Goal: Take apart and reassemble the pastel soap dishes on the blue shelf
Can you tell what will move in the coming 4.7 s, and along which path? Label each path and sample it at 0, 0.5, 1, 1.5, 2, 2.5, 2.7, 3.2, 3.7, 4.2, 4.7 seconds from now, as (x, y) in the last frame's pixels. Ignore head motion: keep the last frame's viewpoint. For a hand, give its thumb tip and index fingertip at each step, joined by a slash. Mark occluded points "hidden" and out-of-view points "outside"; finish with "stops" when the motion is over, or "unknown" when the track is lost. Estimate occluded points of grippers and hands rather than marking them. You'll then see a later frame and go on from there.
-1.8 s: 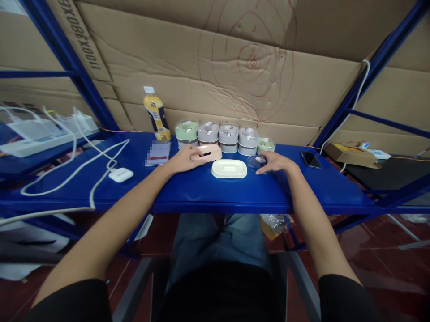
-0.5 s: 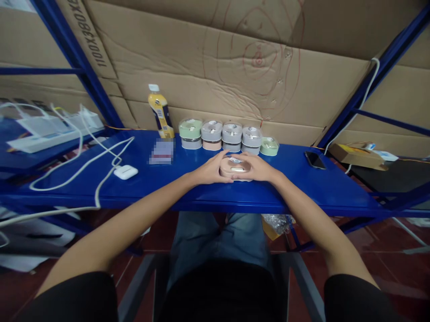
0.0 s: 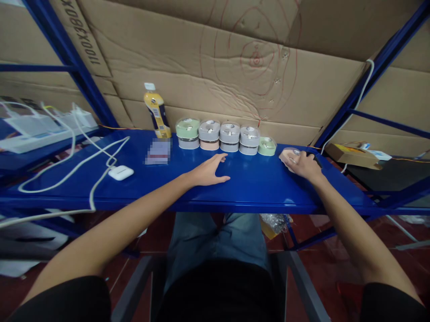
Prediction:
peach soap dish with clear lid: (290, 158) (282, 145) (285, 147) stops
green soap dish with clear lid: (267, 146) (267, 146) (267, 157) (230, 170) (231, 168) (209, 154) (216, 152) (229, 165) (233, 168) (268, 151) (268, 150)
left hand: (229, 179)/(228, 156) (229, 179)/(229, 158) (229, 178)/(230, 159) (231, 185)/(229, 150) (232, 179)/(232, 169) (211, 159)/(207, 155) (216, 160)/(215, 151) (231, 180)/(227, 146) (230, 180)/(227, 153) (228, 174)/(228, 159) (228, 174)/(229, 160)
right hand: (283, 160)/(300, 156) (281, 145)/(289, 139) (263, 156)/(271, 150) (227, 182)/(225, 156) (245, 159)/(246, 149) (248, 165)/(251, 152) (247, 160)/(250, 148) (224, 175)/(219, 155) (237, 179)/(235, 157) (269, 159)/(274, 150) (248, 140)/(260, 134)

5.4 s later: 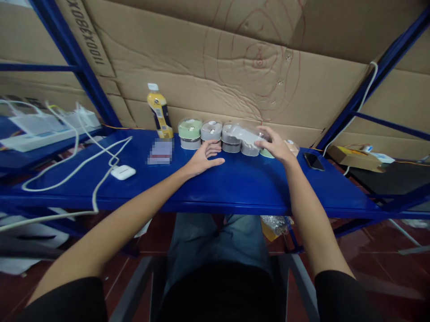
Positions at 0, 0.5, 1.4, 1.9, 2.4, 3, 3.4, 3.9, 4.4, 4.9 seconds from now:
grey soap dish with clear lid: (247, 137) (227, 164) (210, 154) (229, 162) (230, 166) (230, 166) (290, 124) (288, 140) stops
grey soap dish with clear lid: (250, 150) (250, 150) (250, 150) (250, 150) (250, 150) (250, 150) (250, 150) (250, 150) (252, 145) (253, 160)
left hand: (225, 162)/(220, 142) (227, 179)/(225, 153) (210, 160)/(209, 156) (228, 172)/(227, 147) (230, 181)/(225, 148) (229, 181)/(226, 153) (223, 167)/(217, 146) (223, 168)/(219, 148) (223, 168)/(219, 150) (225, 170)/(220, 151)
right hand: (253, 142)/(253, 129) (229, 182)/(223, 153) (249, 168)/(249, 151) (243, 163)/(242, 142) (227, 179)/(223, 154) (232, 184)/(225, 155) (281, 131)/(299, 120) (280, 141)/(298, 137) (247, 147)/(252, 137) (240, 156)/(253, 150)

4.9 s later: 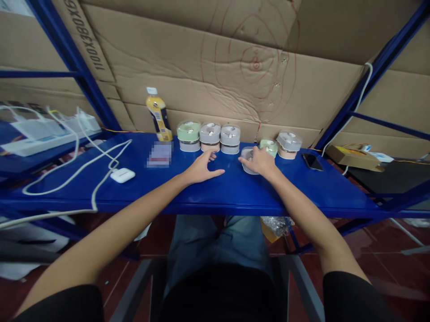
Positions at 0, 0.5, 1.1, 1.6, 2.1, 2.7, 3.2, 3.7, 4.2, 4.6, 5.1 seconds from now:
grey soap dish with clear lid: (250, 161) (224, 169) (226, 161) (226, 166) (228, 169) (245, 164) (246, 146) stops
grey soap dish with clear lid: (230, 135) (230, 135) (230, 135) (230, 135) (230, 135) (230, 135) (230, 135) (229, 134) (227, 165) (225, 167) (226, 160)
left hand: (224, 172)/(219, 152) (225, 185)/(226, 153) (221, 170)/(222, 165) (224, 175)/(223, 152) (229, 185)/(227, 150) (225, 175)/(224, 154) (225, 176)/(225, 157) (225, 176)/(225, 157) (223, 172)/(219, 146) (227, 183)/(224, 150) (224, 168)/(225, 164)
right hand: (238, 157)/(251, 150) (221, 182)/(218, 156) (246, 153)/(249, 147) (236, 167)/(235, 149) (223, 180)/(219, 158) (245, 173)/(252, 156) (246, 142)/(251, 139) (225, 137)/(239, 129) (238, 174)/(229, 156) (222, 179)/(221, 154) (243, 151)/(244, 145)

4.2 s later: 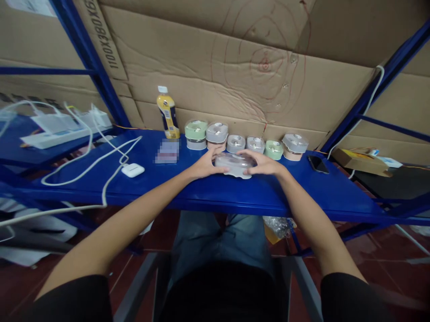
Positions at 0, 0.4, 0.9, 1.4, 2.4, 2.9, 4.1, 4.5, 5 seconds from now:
grey soap dish with clear lid: (234, 165) (232, 167) (233, 160) (232, 164) (234, 163) (273, 141) (277, 142) stops
grey soap dish with clear lid: (236, 143) (236, 143) (236, 143) (236, 143) (236, 143) (236, 143) (231, 165) (235, 168) (221, 152)
left hand: (228, 172)/(225, 146) (232, 182)/(230, 150) (229, 168)/(230, 164) (230, 171)/(227, 150) (230, 173)/(226, 149) (226, 164)/(222, 148) (230, 181)/(227, 148) (231, 180)/(233, 159) (219, 159)/(216, 155)
right hand: (243, 174)/(234, 156) (228, 179)/(226, 154) (249, 152)/(250, 146) (241, 164)/(241, 147) (237, 177)/(232, 153) (265, 137)/(280, 136) (225, 177)/(225, 153) (242, 159)/(243, 145) (250, 154)/(252, 146)

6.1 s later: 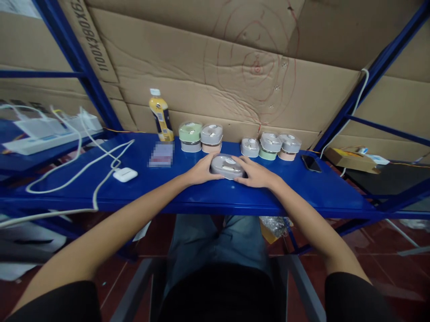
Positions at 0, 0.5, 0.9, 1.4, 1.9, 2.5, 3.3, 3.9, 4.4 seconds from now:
grey soap dish with clear lid: (227, 166) (230, 154) (232, 145) stops
grey soap dish with clear lid: (212, 134) (214, 133) (216, 134) (231, 156) (231, 168) (215, 151) (230, 166) stops
left hand: (224, 177)/(221, 153) (225, 137)/(212, 128) (227, 136)/(211, 127) (230, 165)/(231, 145) (228, 180)/(229, 153) (214, 157)/(215, 156) (229, 179)/(227, 151) (230, 176)/(226, 151) (225, 176)/(223, 153)

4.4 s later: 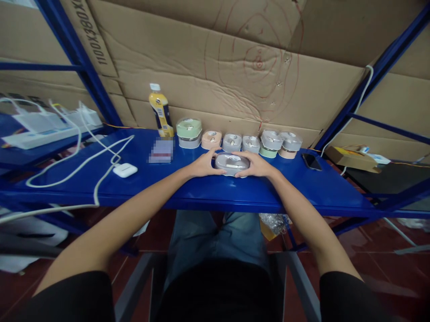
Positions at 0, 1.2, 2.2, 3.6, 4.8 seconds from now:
grey soap dish with clear lid: (232, 163) (254, 137) stops
peach soap dish with clear lid: (212, 140) (214, 160) (231, 161) (234, 165) (215, 141)
left hand: (226, 173)/(223, 149) (220, 168)/(211, 150) (228, 166)/(229, 164) (232, 182)/(229, 147) (215, 143)/(210, 136)
right hand: (235, 176)/(230, 153) (224, 165)/(226, 146) (247, 150)/(250, 145) (227, 175)/(223, 156) (231, 159)/(228, 161)

